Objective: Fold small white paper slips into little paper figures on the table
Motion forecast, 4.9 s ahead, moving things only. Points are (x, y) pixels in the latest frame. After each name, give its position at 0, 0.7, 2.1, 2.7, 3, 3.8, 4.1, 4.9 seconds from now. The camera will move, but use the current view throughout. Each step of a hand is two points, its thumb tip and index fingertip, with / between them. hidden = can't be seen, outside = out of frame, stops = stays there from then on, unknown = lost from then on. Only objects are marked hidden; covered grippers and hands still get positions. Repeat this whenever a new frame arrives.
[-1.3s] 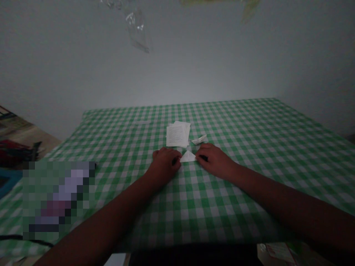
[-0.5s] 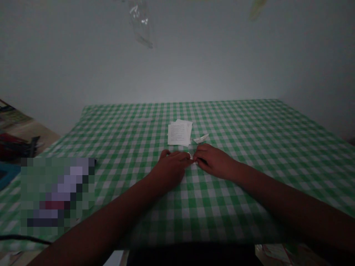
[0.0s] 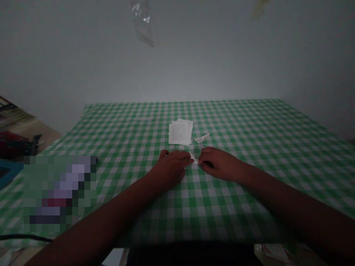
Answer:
small folded white paper slip: (192, 158) (193, 158) (189, 168) (189, 165) (190, 165) (192, 166) stops
left hand: (181, 169)/(195, 163) (181, 169)/(195, 162) (187, 167)/(188, 171) (186, 169)/(186, 170) (186, 169)/(188, 168) (191, 172)/(190, 168) (191, 173)/(191, 167) (190, 174)/(196, 170)
right hand: (203, 164)/(200, 168) (200, 163)/(198, 165) (190, 176)/(189, 177) (192, 181)/(187, 178) (197, 181)/(197, 182) (198, 181)/(197, 174) (199, 174)/(200, 177) (202, 164)/(199, 166)

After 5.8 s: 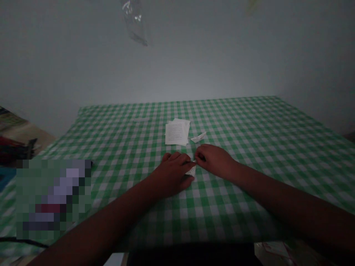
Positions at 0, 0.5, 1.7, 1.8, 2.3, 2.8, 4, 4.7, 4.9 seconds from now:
left hand: (191, 180)/(198, 166) (194, 182)/(197, 167) (191, 182)/(196, 167) (191, 182)/(195, 166) (192, 184)/(196, 168) (192, 183)/(196, 167) (186, 186)/(194, 169) (182, 177)/(190, 171) (182, 176)/(189, 171)
right hand: (197, 158)/(198, 160) (198, 162)/(198, 164) (196, 163)/(196, 164) (196, 164)/(196, 165) (194, 158)/(195, 162) (194, 161)/(195, 163) (195, 176)/(193, 169) (193, 174)/(192, 174) (194, 174)/(192, 172)

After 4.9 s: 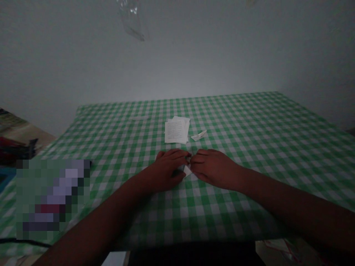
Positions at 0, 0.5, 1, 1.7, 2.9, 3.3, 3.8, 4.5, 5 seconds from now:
left hand: (182, 175)/(189, 169) (187, 172)/(186, 164) (183, 174)/(184, 166) (182, 171)/(183, 168) (187, 173)/(188, 167) (186, 178)/(191, 173) (186, 175)/(193, 176) (187, 170)/(189, 163) (186, 170)/(189, 165)
right hand: (194, 172)/(192, 170) (192, 169)/(189, 167) (188, 172)/(188, 165) (193, 172)/(189, 167) (190, 174)/(188, 164) (192, 166)/(189, 165) (197, 167)/(195, 167) (197, 171)/(195, 170) (197, 171)/(198, 172)

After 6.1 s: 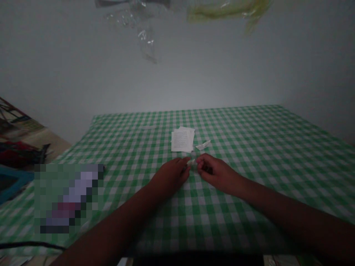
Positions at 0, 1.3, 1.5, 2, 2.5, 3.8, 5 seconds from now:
small folded white paper slip: (190, 163) (194, 172) (192, 172) (192, 172) (194, 171) (196, 172) (193, 172)
left hand: (189, 169)/(192, 160) (195, 174)/(200, 163) (194, 174)/(200, 164) (192, 172)/(198, 166) (192, 171)/(199, 166) (191, 173)/(200, 163) (190, 171)/(192, 162)
right hand: (200, 172)/(197, 167) (195, 171)/(190, 163) (196, 171)/(191, 163) (195, 174)/(192, 163) (197, 174)/(191, 162) (201, 169)/(198, 164) (196, 175)/(194, 165)

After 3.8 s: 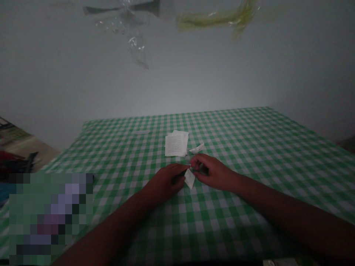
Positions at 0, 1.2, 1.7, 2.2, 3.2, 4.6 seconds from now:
left hand: (185, 179)/(194, 169) (184, 177)/(186, 167) (183, 176)/(187, 170) (178, 176)/(185, 175) (186, 181)/(185, 180) (180, 182)/(187, 177)
right hand: (196, 175)/(192, 169) (190, 182)/(188, 171) (193, 175)/(190, 173) (195, 175)/(188, 176) (195, 180)/(189, 182) (190, 181)/(188, 182)

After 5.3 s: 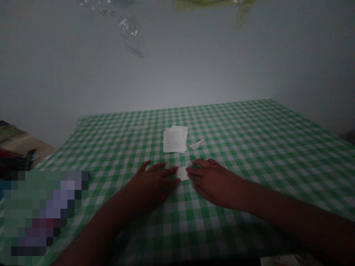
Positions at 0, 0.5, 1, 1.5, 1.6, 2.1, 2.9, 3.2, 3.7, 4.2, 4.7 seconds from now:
left hand: (167, 190)/(181, 183) (175, 174)/(180, 172) (175, 169)/(178, 165) (176, 176)/(179, 167) (176, 176)/(179, 167) (178, 178)/(182, 175) (180, 184)/(186, 177) (180, 185)/(184, 176) stops
right hand: (194, 186)/(188, 180) (191, 183)/(184, 180) (190, 183)/(186, 181) (192, 183)/(186, 181) (191, 183)/(186, 181) (189, 186)/(182, 185) (186, 176)/(183, 172) (187, 175)/(182, 171) (190, 179)/(188, 178) stops

